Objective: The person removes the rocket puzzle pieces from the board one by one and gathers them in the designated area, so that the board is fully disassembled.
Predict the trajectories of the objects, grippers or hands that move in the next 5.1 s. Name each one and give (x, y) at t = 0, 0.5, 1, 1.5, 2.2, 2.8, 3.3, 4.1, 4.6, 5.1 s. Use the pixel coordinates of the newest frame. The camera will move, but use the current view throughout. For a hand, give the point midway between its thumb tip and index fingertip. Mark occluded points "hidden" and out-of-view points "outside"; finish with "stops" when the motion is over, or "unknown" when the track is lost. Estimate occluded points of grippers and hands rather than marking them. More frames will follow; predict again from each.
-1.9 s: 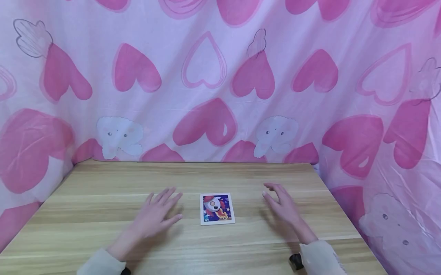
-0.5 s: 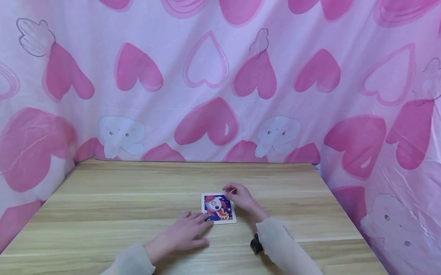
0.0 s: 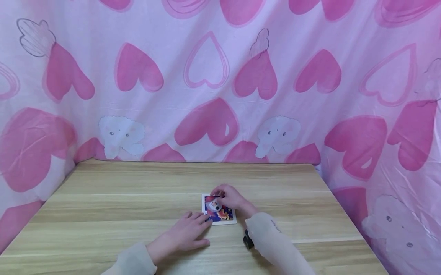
red corner puzzle piece: (209, 200) (209, 200) (209, 200) (209, 199) (209, 198) (210, 198) (211, 198) (217, 198) (229, 199) (241, 198)
right hand: (214, 199) (210, 201) (209, 202) (209, 202) (209, 202) (211, 198) (213, 198) (219, 196) (231, 200) (242, 196)

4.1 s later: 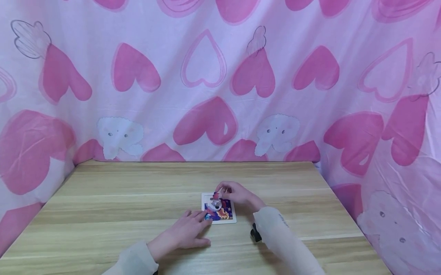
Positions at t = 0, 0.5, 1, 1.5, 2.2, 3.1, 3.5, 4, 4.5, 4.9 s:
red corner puzzle piece: (216, 197) (229, 198) (240, 197) stops
right hand: (218, 195) (231, 198) (241, 195) (243, 195) (243, 195) (238, 198) (226, 198) (217, 198) stops

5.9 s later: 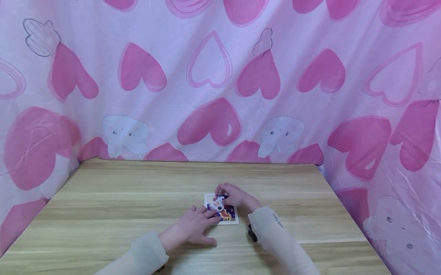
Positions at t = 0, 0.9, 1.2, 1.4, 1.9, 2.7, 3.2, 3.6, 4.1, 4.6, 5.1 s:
blue, white and red edge puzzle piece: (220, 197) (221, 196) (224, 196) (227, 196) (238, 199) (257, 199) (257, 199) (257, 200) hidden hidden hidden
right hand: (219, 201) (224, 195) (228, 195) (231, 196) (241, 198) (260, 198) (260, 198) (261, 198) (249, 199) (234, 201) (230, 201)

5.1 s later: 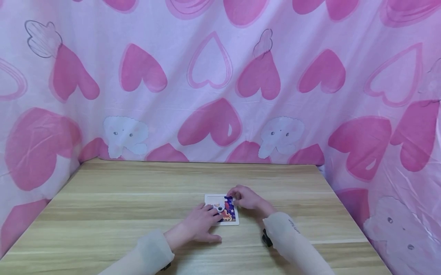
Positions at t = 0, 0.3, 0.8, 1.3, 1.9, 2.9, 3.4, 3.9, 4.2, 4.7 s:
dark blue corner puzzle piece: (229, 200) (229, 200) (229, 200) (229, 200) (229, 199) (230, 197) (239, 195) (250, 196) (257, 196) (268, 198)
right hand: (231, 201) (230, 201) (229, 201) (230, 201) (230, 201) (231, 198) (241, 196) (252, 196) (259, 196) (271, 197)

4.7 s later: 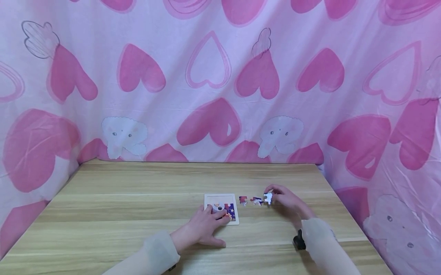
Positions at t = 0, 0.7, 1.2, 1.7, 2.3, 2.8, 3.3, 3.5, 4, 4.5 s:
right hand: (270, 197) (275, 199) (275, 199) (275, 197) (261, 198) (259, 199) (254, 199) (248, 197) (232, 196) (221, 201)

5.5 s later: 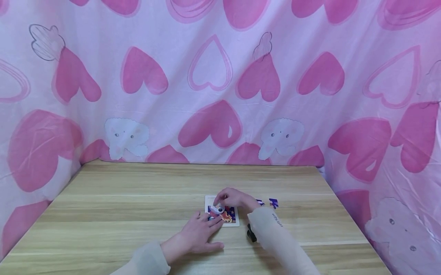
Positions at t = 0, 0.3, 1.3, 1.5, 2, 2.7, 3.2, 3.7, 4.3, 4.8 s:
white and purple edge puzzle piece: (214, 209) (214, 209) (214, 208) (214, 208) (214, 208) (219, 204) (231, 204) (243, 212) (250, 216) (249, 217)
right hand: (218, 206) (217, 207) (218, 207) (217, 207) (217, 207) (223, 203) (237, 203) (247, 210) (255, 216) (253, 216)

